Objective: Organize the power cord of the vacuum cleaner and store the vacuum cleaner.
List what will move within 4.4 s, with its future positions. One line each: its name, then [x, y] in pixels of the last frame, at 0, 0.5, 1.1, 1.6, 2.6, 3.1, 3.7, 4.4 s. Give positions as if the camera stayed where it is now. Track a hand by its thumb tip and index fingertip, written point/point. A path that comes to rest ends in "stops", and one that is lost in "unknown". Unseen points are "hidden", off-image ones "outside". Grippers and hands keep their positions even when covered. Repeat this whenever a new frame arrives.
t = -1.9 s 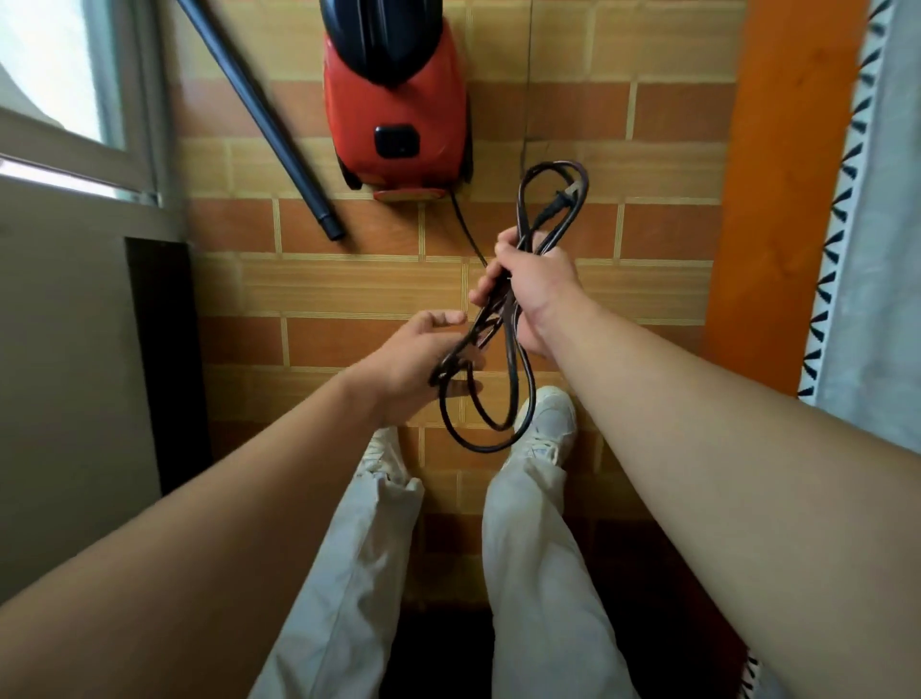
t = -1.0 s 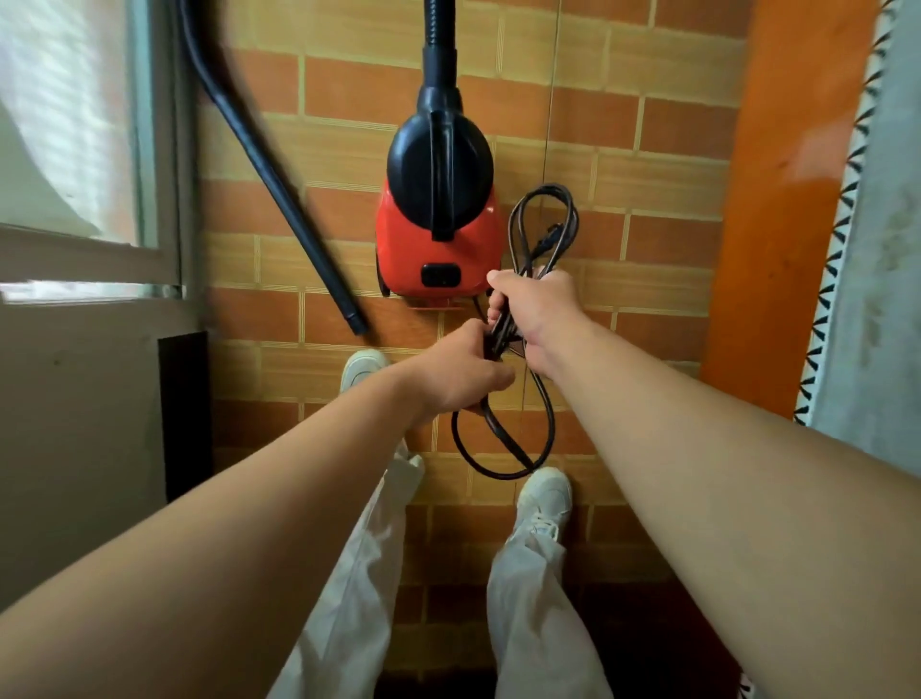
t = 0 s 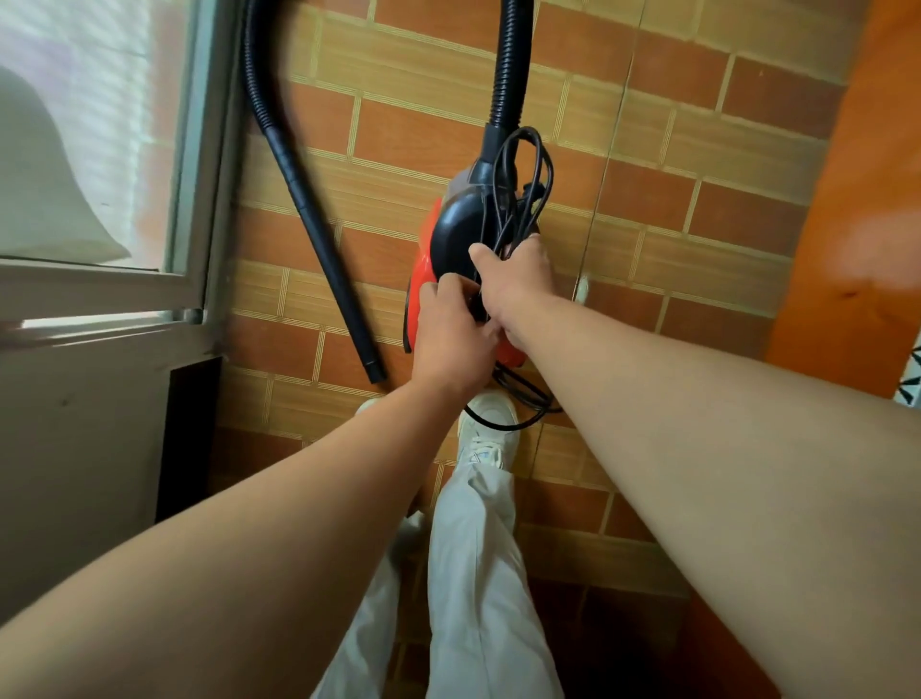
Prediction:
red and black vacuum cleaner: [468, 259] [468, 259] [477, 263] [484, 262] [479, 256] [556, 271] hidden hidden
black power cord: [515, 274] [501, 271] [501, 265] [500, 259] [502, 276] [648, 310] hidden hidden
black vacuum hose with wand: [319, 245] [319, 245] [320, 238] [324, 240] [354, 197] outside hidden hidden
left hand: [498, 311]/[477, 291] [502, 311]/[463, 295] [368, 348]/[366, 322] [354, 351]/[375, 328] [399, 281]/[394, 215] unknown
right hand: [480, 239]/[506, 242] [470, 259]/[479, 250] [480, 243]/[494, 233] [482, 242]/[493, 236] [465, 235]/[476, 264] [577, 216]/[585, 282] unknown

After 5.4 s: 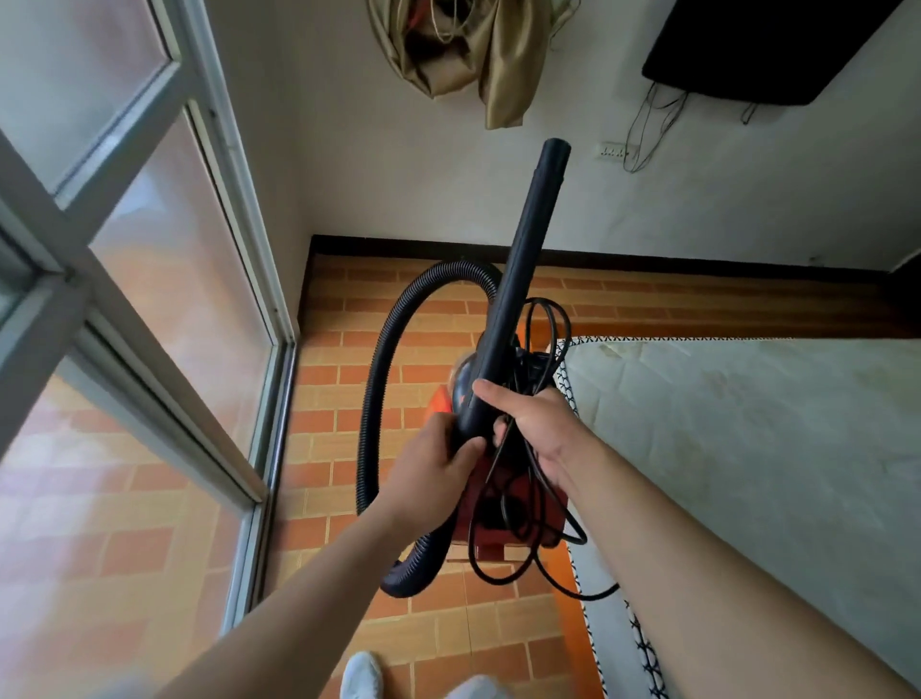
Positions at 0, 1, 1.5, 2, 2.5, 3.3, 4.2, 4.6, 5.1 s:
red and black vacuum cleaner: [504, 458] [479, 257] [468, 205] [486, 181] [487, 174] [526, 188] [517, 254] [492, 263] [479, 263]
black power cord: [530, 447] [498, 251] [484, 203] [500, 178] [502, 172] [537, 188] [522, 257] [496, 265] [483, 264]
black vacuum hose with wand: [504, 317] [482, 168] [476, 140] [485, 125] [482, 133] [516, 163] [499, 223] [471, 228] [462, 235]
left hand: [478, 434]/[469, 427] [458, 225]/[453, 235] [446, 186]/[444, 193] [465, 164]/[460, 170] [462, 163]/[459, 167] [501, 181]/[496, 186] [498, 245]/[495, 249] [476, 253]/[474, 260] [467, 259]/[464, 264]
right hand: [475, 385]/[477, 396] [475, 220]/[480, 232] [469, 181]/[473, 188] [478, 160]/[486, 166] [485, 167]/[489, 163] [522, 184]/[526, 182] [507, 246]/[507, 251] [485, 251]/[486, 257] [473, 248]/[475, 255]

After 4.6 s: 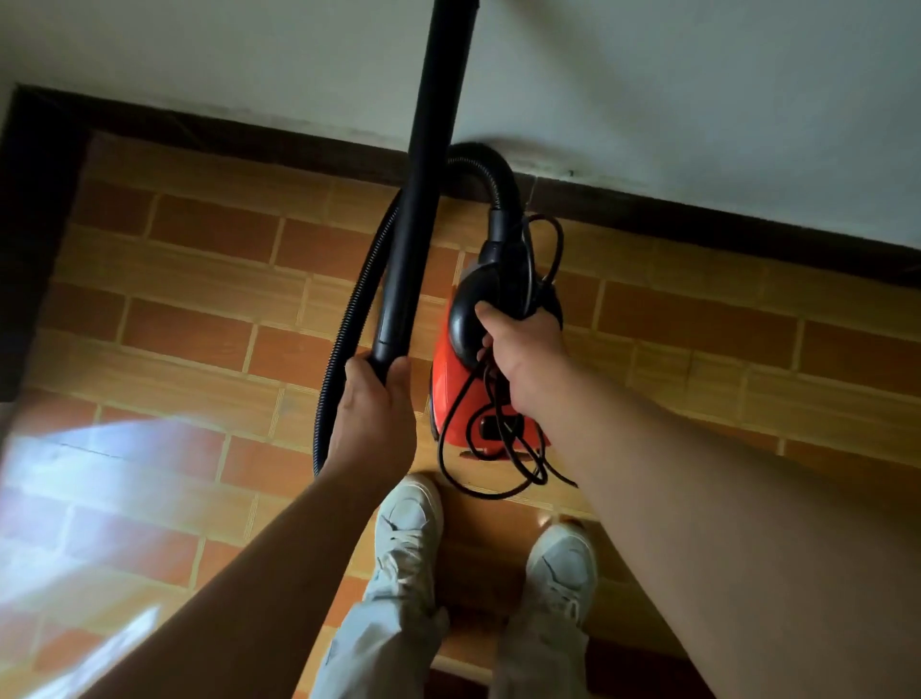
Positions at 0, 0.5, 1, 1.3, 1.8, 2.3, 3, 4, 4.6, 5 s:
red and black vacuum cleaner: [495, 360] [454, 336] [429, 336] [414, 337] [413, 341] [429, 341] [438, 300] [408, 337] [390, 348] [398, 343]
black power cord: [507, 375] [463, 346] [433, 348] [424, 342] [425, 348] [450, 346] [449, 267] [415, 349] [394, 351] [390, 346]
black vacuum hose with wand: [420, 195] [383, 215] [351, 205] [384, 215] [439, 294] [387, 322] [254, 240] [377, 210] [342, 199] [362, 180]
left hand: [398, 353]/[391, 370] [364, 355]/[360, 366] [317, 365]/[313, 359] [313, 381]/[309, 373] [325, 406]/[300, 384] [254, 414]/[237, 390] [260, 392]/[235, 381] [294, 369]/[267, 360] [308, 341]/[290, 342] [330, 307]/[320, 316]
right hand: [479, 305]/[488, 315] [435, 271]/[456, 281] [399, 281]/[412, 284] [398, 271]/[410, 282] [378, 274]/[394, 284] [402, 302]/[407, 311] [422, 309]/[412, 300] [386, 288]/[418, 279] [366, 271]/[398, 278] [363, 263]/[389, 296]

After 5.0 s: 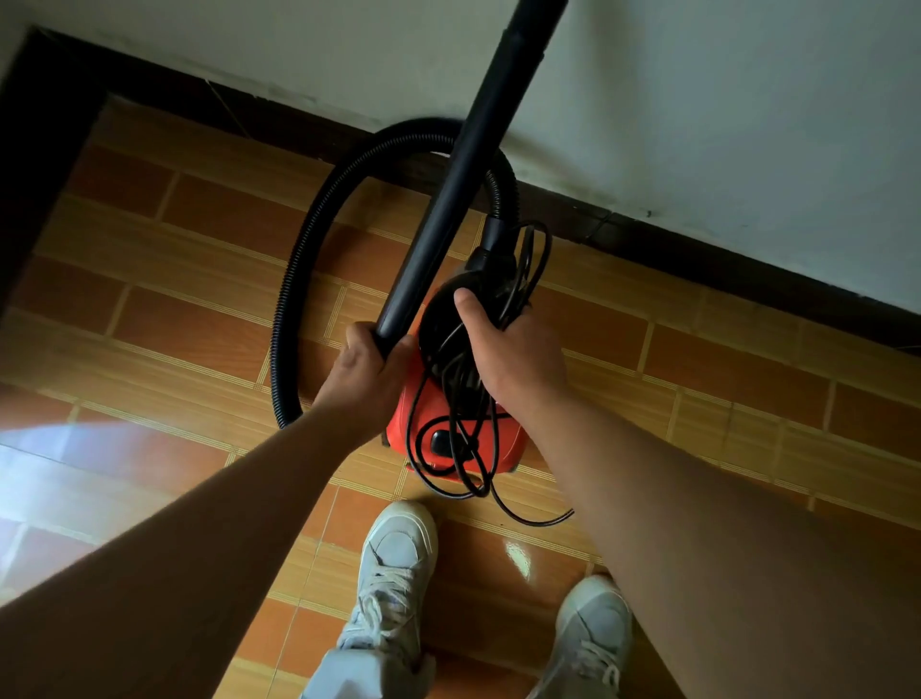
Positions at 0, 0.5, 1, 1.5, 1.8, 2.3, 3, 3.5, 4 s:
red and black vacuum cleaner: [463, 378] [463, 378] [463, 378] [463, 378] [463, 378] [463, 378] [509, 373] stops
black power cord: [478, 382] [483, 378] [494, 384] [528, 392] [575, 392] [573, 389] [601, 386] [588, 401] [579, 396]
black vacuum hose with wand: [458, 195] [471, 221] [457, 248] stops
left hand: [410, 330]/[385, 337] [395, 315]/[378, 313] [404, 372]/[387, 356] [437, 409]/[441, 410] [511, 418]/[512, 420] [566, 366]/[561, 366] [516, 375]/[529, 320] [496, 383]/[477, 311] [482, 366]/[467, 297]
right hand: [465, 287]/[475, 324] [459, 292]/[481, 335] [479, 339]/[485, 357] [525, 348]/[521, 353] [560, 347]/[566, 364] [578, 345]/[590, 333] [628, 336]/[616, 339] [534, 372]/[550, 325] [589, 371]/[583, 331]

